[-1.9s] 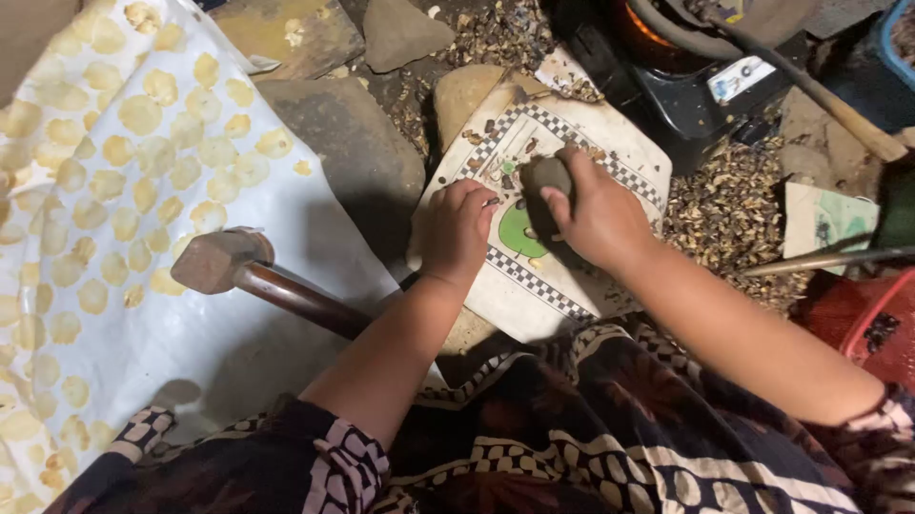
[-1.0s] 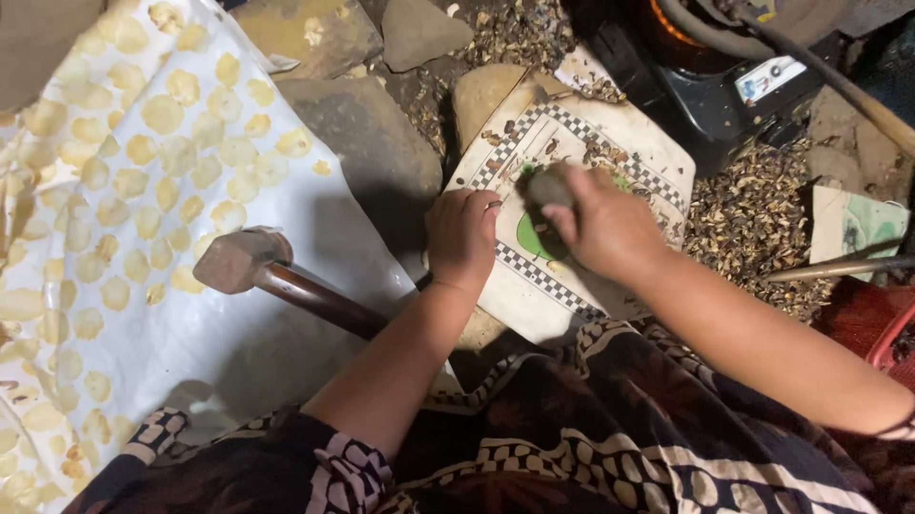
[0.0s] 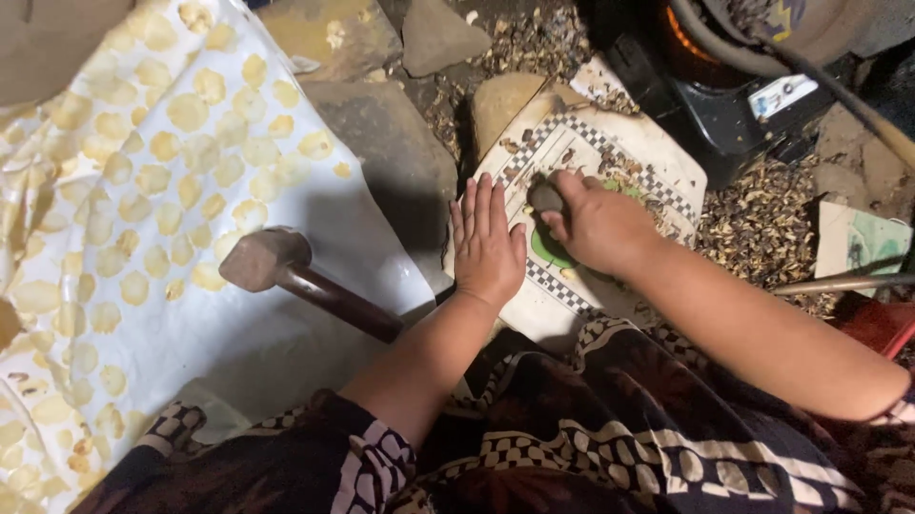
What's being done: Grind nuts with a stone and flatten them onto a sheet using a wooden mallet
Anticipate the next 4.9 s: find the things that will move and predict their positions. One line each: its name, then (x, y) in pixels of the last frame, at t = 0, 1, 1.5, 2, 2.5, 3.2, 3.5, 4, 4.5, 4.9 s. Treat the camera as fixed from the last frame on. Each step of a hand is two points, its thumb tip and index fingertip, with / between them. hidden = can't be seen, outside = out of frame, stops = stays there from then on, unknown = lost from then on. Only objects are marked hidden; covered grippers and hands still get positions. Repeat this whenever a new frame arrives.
round grey stone: (545, 197) (602, 155) stops
handful of pale nut kernels: hidden (555, 232) (555, 232) (555, 232) (555, 232) (555, 232) (552, 224) (545, 208) (536, 189) (555, 257)
left hand: (520, 225)/(498, 186) (522, 225)/(510, 184) (520, 225)/(514, 185) (606, 241)/(597, 222) (579, 237)/(585, 228) (513, 216)/(515, 201) (513, 205)/(514, 204) (541, 209)/(544, 207) (528, 165)/(538, 180) (575, 226)/(574, 237)
right hand: (550, 226)/(557, 187) (593, 264)/(593, 248) (587, 243)/(590, 237) (611, 213)/(621, 249) (614, 216)/(618, 257) (604, 277)/(601, 262) (565, 241)/(564, 230) (551, 229)/(548, 217) (575, 277)/(563, 273) (605, 247)/(607, 201)

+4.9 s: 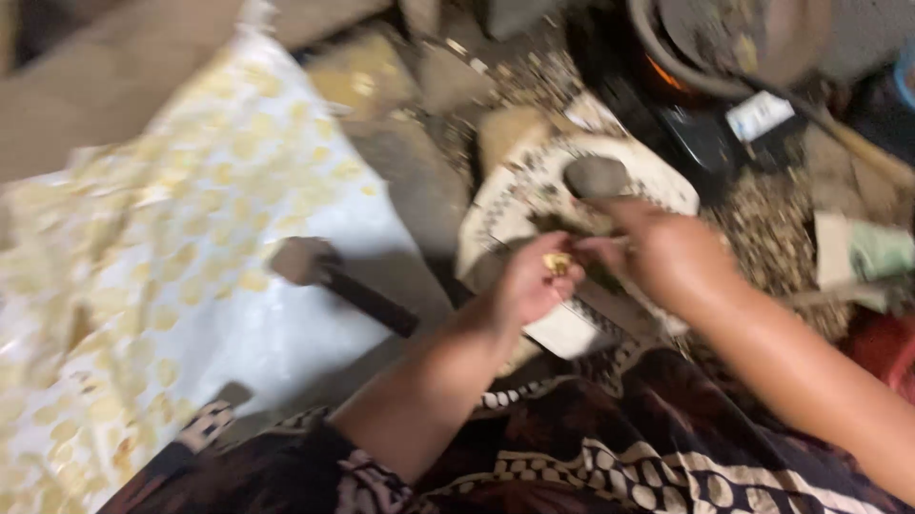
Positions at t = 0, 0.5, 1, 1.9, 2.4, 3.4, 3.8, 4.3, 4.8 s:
mallet with brown handle: (336, 278) (336, 278) (355, 243) (368, 147) (330, 128) (339, 247) (335, 246) (321, 186) (293, 248)
handful of pale nut kernels: (556, 263) outside hidden hidden hidden hidden hidden hidden hidden
left hand: (570, 231)/(570, 241) outside/(16, 183) (298, 221)/(302, 212) (266, 243)/(257, 232) (332, 215)/(331, 216) (246, 260)/(228, 248) (235, 261)/(235, 252) (283, 274)/(267, 255) (230, 275)/(216, 272)
right hand: (592, 243)/(593, 204) (435, 274)/(429, 254) (343, 265)/(375, 253) (346, 190)/(379, 166) (311, 170)/(323, 177) (331, 270)/(354, 243) (328, 260)/(358, 243) (291, 254)/(326, 267) (277, 270)/(314, 258)

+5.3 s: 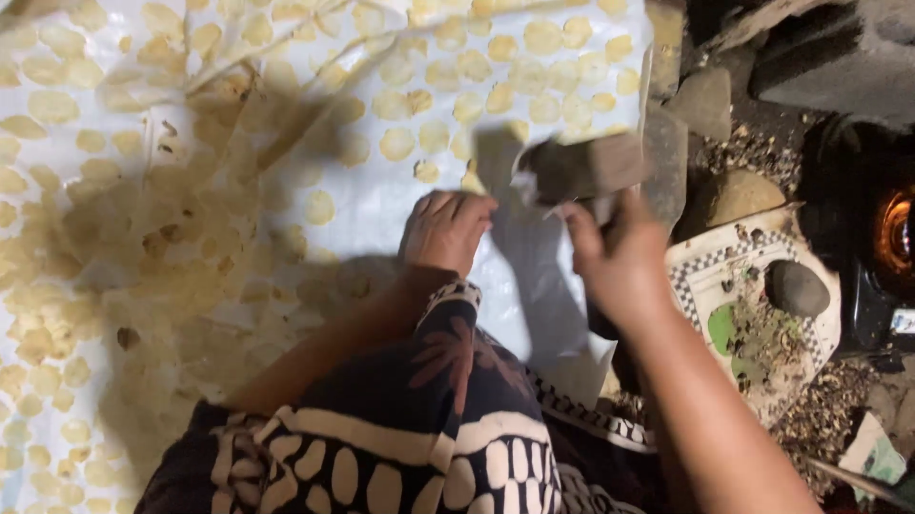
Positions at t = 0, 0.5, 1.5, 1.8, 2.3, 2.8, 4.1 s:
mallet with brown handle: (593, 188) (510, 235) (483, 236) (506, 179) (490, 208) (537, 271) (611, 216)
left hand: (492, 225)/(490, 208) (440, 168)/(443, 155) (410, 195)/(408, 192) (388, 189)/(386, 193) (383, 191)/(385, 187) (417, 193)/(424, 160) (420, 190)/(398, 113)
right hand: (563, 203)/(586, 209) (499, 262)/(534, 249) (471, 262)/(505, 251) (479, 221)/(520, 210) (465, 239)/(505, 226) (520, 294)/(544, 304) (582, 229)/(607, 240)

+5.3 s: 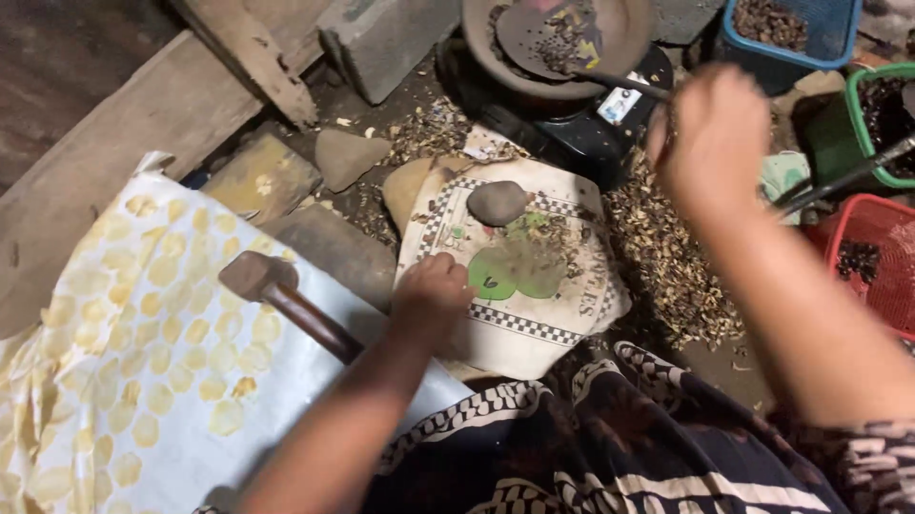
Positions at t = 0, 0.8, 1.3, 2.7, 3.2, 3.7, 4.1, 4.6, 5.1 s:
long-handled spatula: (629, 86) (643, 79) (644, 80) (635, 57) (639, 71) (646, 46) (637, 51) (643, 57) (655, 96)
scoop of dark roasted nuts: hidden (596, 35) (584, 35) (498, 238) (504, 242) stops
left hand: (474, 296)/(456, 285) (513, 273)/(502, 254) (514, 275)/(497, 249) (512, 276)/(512, 260) (511, 276)/(512, 256) (512, 276)/(508, 248) (514, 273)/(512, 261) (513, 274)/(492, 244) (514, 281)/(498, 252)
right hand: (662, 130)/(686, 126) (701, 109)/(675, 93) (701, 113)/(677, 98) (673, 96)/(669, 76) (682, 76)/(672, 76) (675, 95)/(672, 64) (664, 90)/(665, 67) (668, 100)/(664, 75) (494, 232)/(476, 192)

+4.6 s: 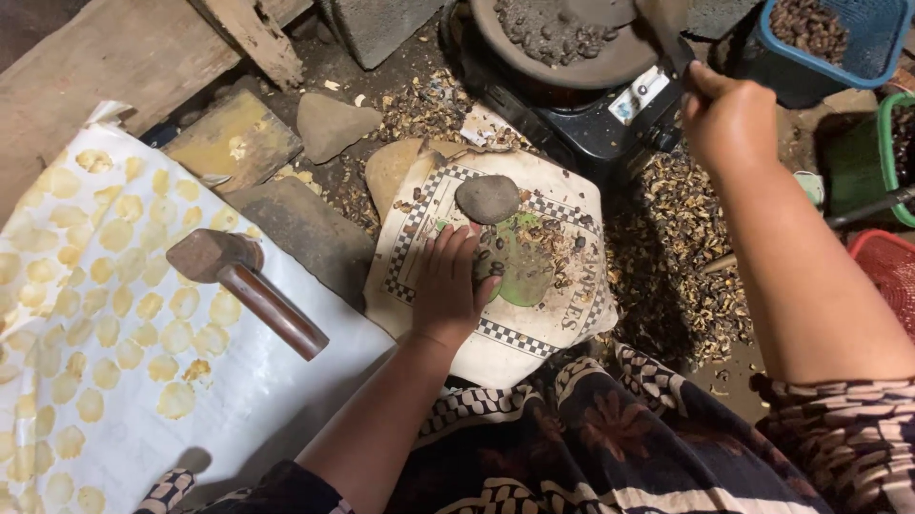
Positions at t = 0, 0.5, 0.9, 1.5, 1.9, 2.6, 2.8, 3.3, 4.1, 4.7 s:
round grey stone: (486, 197) (476, 198) (564, 250) (517, 269) (535, 259) (502, 228) (514, 260) (508, 233) (491, 234) (518, 245)
long-handled spatula: (671, 46) (674, 91) stops
left hand: (497, 276)/(478, 241) (498, 282)/(484, 249) (502, 269)/(499, 257) (488, 258)/(485, 228) (470, 258)/(468, 238) (463, 260)/(456, 247) (480, 261)/(474, 249) (466, 261)/(459, 245) (460, 262)/(458, 239) (479, 256)/(472, 244)
right hand: (690, 99)/(691, 69) (482, 227)/(466, 180) (547, 269)/(559, 232) (517, 288)/(518, 248) (528, 282)/(536, 244) (501, 258)/(497, 223) (510, 281)/(502, 243) (496, 258)/(498, 222) (480, 253)/(480, 215) (511, 267)/(515, 229)

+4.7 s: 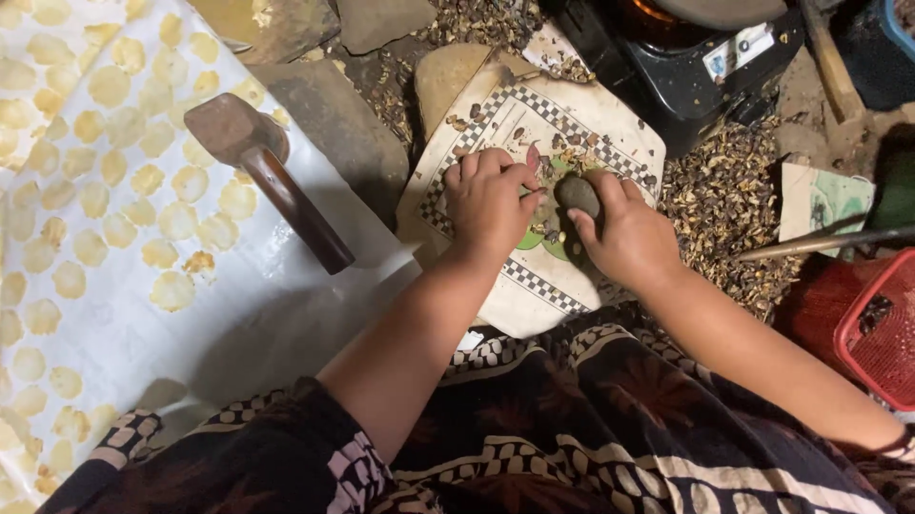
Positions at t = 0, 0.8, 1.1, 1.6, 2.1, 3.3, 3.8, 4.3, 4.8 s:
round grey stone: (578, 196) (556, 193) (536, 189) (544, 181) (542, 169) (538, 197) (542, 165) (548, 180) (523, 165)
left hand: (531, 199)/(528, 184) (521, 197)/(520, 182) (511, 201)/(508, 168) (511, 194)/(509, 182) (498, 194)/(499, 173) (509, 189)/(505, 177) (494, 188)/(497, 162) (511, 188)/(507, 173) (492, 186)/(490, 167)
right hand: (574, 217)/(586, 175) (555, 217)/(559, 175) (537, 209)/(548, 165) (547, 219)/(549, 178) (538, 201)/(545, 155) (540, 220)/(537, 174) (535, 194)/(550, 152) (551, 201)/(564, 163) (527, 185)/(524, 141)

